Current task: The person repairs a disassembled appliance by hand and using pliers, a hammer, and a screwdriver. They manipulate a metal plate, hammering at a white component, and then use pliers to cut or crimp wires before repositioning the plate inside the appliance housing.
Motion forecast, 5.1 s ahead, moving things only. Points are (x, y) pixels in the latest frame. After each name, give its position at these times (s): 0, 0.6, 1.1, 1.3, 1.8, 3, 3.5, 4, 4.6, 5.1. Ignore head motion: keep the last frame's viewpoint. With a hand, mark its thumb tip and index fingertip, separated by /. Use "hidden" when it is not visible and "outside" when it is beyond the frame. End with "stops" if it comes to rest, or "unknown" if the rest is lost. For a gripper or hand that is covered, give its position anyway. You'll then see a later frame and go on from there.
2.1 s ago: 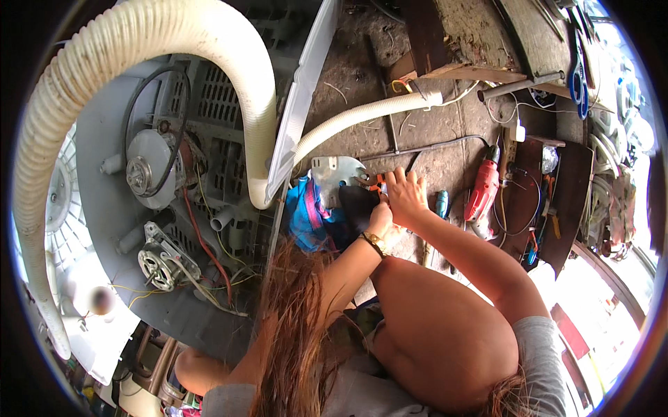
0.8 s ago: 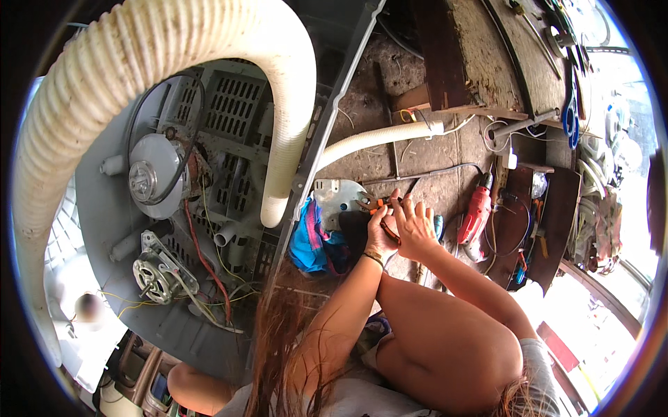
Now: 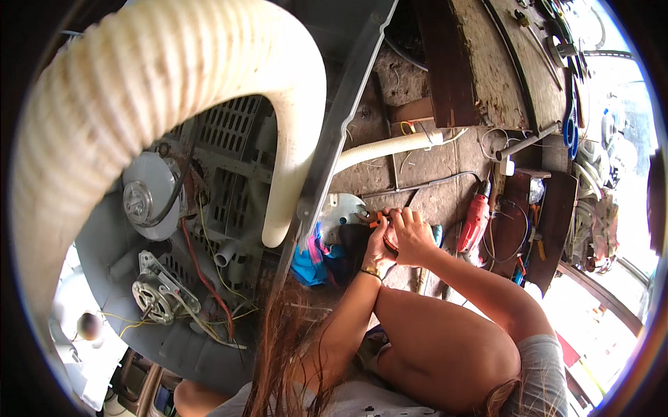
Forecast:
orange and black pliers: (377, 222) (379, 223) (378, 222) (379, 223) (415, 217) (377, 218) (374, 220) (400, 205) (376, 218) (377, 215)
left hand: (382, 218)/(389, 211) (391, 217)/(397, 221) (391, 217)/(390, 226) (387, 217)/(388, 226) (436, 229)/(428, 219) (371, 224)/(384, 219) (372, 225)/(386, 222) (387, 210)/(400, 207) (371, 222)/(387, 219) (377, 214)/(392, 213)
right hand: (395, 254)/(396, 212) (396, 263)/(396, 217) (392, 270)/(393, 221) (391, 267)/(389, 223) (397, 256)/(403, 216) (383, 238)/(379, 220) (386, 247)/(380, 223) (397, 227)/(384, 204) (386, 239)/(381, 224) (386, 244)/(378, 216)

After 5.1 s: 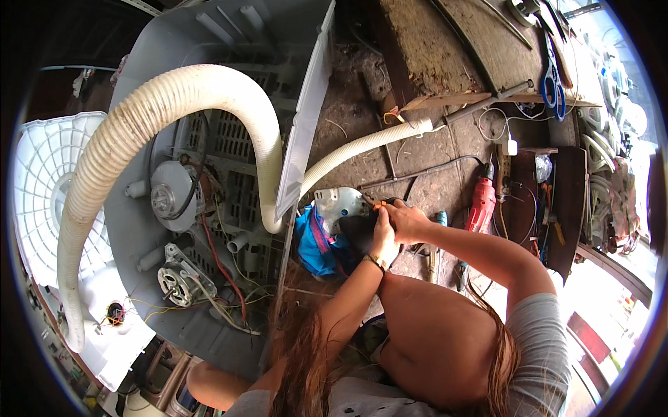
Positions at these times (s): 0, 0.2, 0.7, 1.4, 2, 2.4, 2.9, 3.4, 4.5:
round metal plate: (341, 208) (341, 208) (352, 207) (338, 232) (348, 207) (337, 207) (340, 203) stops
orange and black pliers: (379, 206) (403, 195) (441, 207) stops
claw hammer: (432, 262) (432, 262) (432, 262) (432, 262) (432, 262) (432, 262) (432, 262) (448, 260) (343, 192)
left hand: (381, 206)/(397, 205) (392, 203)/(398, 204) (340, 209)/(338, 199) (310, 243)/(313, 226) (333, 219)/(328, 204) (333, 226)/(317, 203) (340, 245)/(338, 214) (345, 243)/(339, 211) (349, 243)/(343, 212)
right hand: (392, 235)/(384, 209) (409, 216)/(393, 192) (427, 263)/(433, 250) (444, 260)/(449, 247) (433, 248)/(438, 236) (440, 260)/(454, 246) (432, 273)/(444, 261) (442, 260)/(446, 251) (354, 196)/(356, 185)

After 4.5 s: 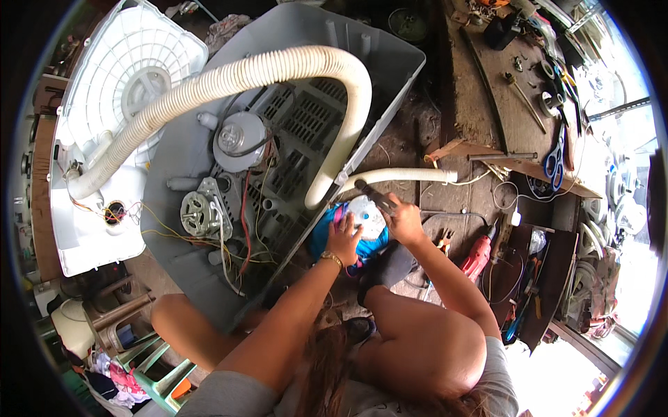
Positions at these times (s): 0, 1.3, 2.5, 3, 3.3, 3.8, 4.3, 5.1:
round metal plate: (366, 217) (366, 217) (369, 223) (338, 238) (307, 278) (296, 322) (284, 269) (214, 203)
claw hammer: (378, 198) (385, 202) (422, 240) hidden hidden hidden hidden hidden
left hand: (356, 254)/(361, 226) (353, 256)/(362, 227) (359, 219)/(355, 205) (296, 251)/(303, 230) (268, 301)/(265, 267) (267, 353)/(253, 325) (232, 316)/(220, 281) (203, 218)/(197, 208)
right hand: (381, 209)/(385, 202) (383, 208)/(391, 202) (427, 260)/(434, 245) (528, 240)/(526, 232) (485, 313)/(498, 275) (348, 331)/(353, 302) (333, 283)/(330, 261) (221, 201)/(227, 188)

